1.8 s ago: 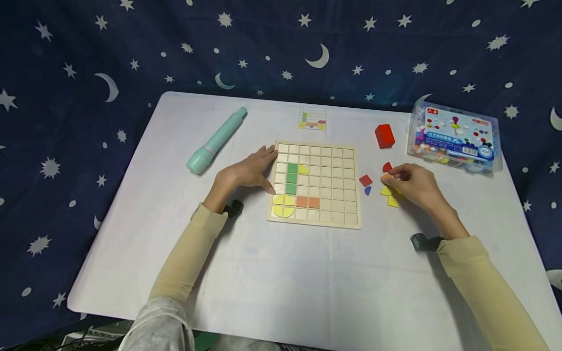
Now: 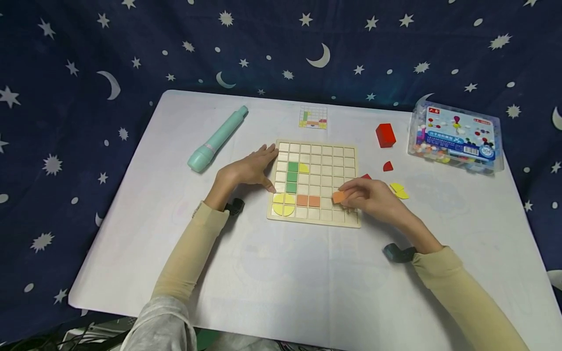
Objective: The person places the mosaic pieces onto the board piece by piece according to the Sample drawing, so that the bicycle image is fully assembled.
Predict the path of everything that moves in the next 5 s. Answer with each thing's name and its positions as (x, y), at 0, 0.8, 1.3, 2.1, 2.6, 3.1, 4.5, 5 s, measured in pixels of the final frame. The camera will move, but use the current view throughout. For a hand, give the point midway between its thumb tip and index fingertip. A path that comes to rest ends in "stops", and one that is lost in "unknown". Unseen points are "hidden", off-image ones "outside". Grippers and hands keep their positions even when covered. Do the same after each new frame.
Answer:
orange square tile: (339, 197) (327, 202) stops
red quarter-circle tile: (388, 167) (388, 167) (388, 167) hidden hidden (388, 165) (382, 166) (364, 176)
right hand: (344, 199) (333, 203) (336, 202) (369, 178) (376, 174) (389, 167) (384, 165) (370, 172)

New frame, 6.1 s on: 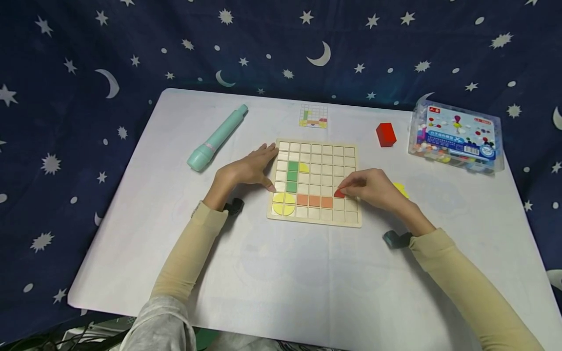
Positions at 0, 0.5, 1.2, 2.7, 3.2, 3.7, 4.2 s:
red square tile: hidden hidden (366, 180) (365, 180) (356, 186) (351, 191) (351, 192)
right hand: (342, 192) (347, 187) (373, 182) (372, 176) (361, 184) (356, 193) (357, 194)

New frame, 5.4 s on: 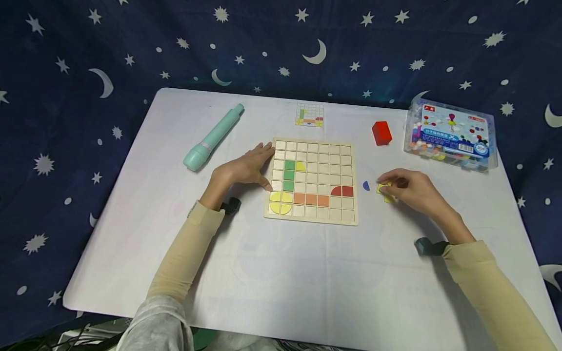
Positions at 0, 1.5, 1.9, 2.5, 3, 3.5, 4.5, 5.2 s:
yellow quarter-circle tile: (383, 188) (370, 194) (354, 195) (337, 200) stops
right hand: (384, 186) (372, 192) (356, 192) (341, 200) (339, 203) (346, 197) (387, 184) (392, 186)

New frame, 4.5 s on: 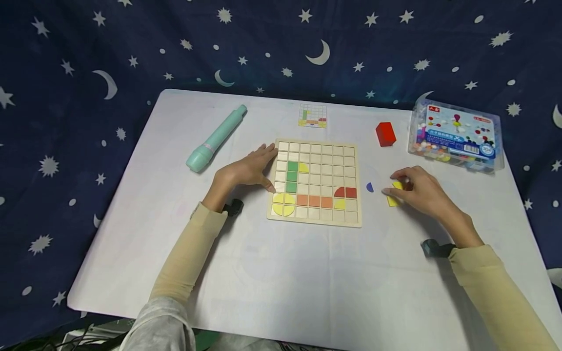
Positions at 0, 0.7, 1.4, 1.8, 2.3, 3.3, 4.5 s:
yellow quarter-circle tile: (398, 185) (395, 185) (390, 187) (377, 189) (357, 200) (352, 205) (350, 204)
right hand: (392, 185) (396, 188) (392, 189) (379, 190) (360, 200) (353, 203) (352, 208)

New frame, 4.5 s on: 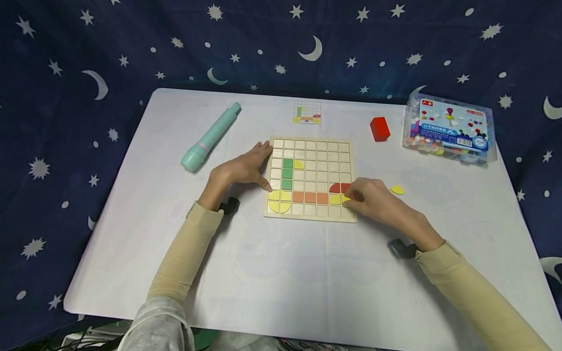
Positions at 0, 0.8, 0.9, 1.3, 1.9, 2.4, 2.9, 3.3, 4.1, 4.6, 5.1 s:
yellow quarter-circle tile: hidden hidden hidden (389, 194) (384, 197) (368, 198) (359, 198) (343, 206) (335, 208) stops
right hand: (348, 203) (382, 194) (384, 193) (391, 194) (385, 199) (367, 202) (358, 201) (346, 206) (337, 211) (338, 214) (344, 214)

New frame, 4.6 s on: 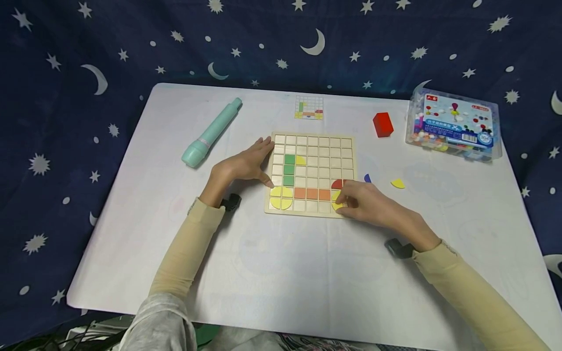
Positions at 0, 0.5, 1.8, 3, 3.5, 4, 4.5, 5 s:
yellow quarter-circle tile: (398, 183) (398, 183) (398, 180) (363, 200) (351, 206) stops
right hand: (340, 211) (346, 210) (402, 181) (365, 200) (357, 207) (357, 207) (362, 199) (374, 180)

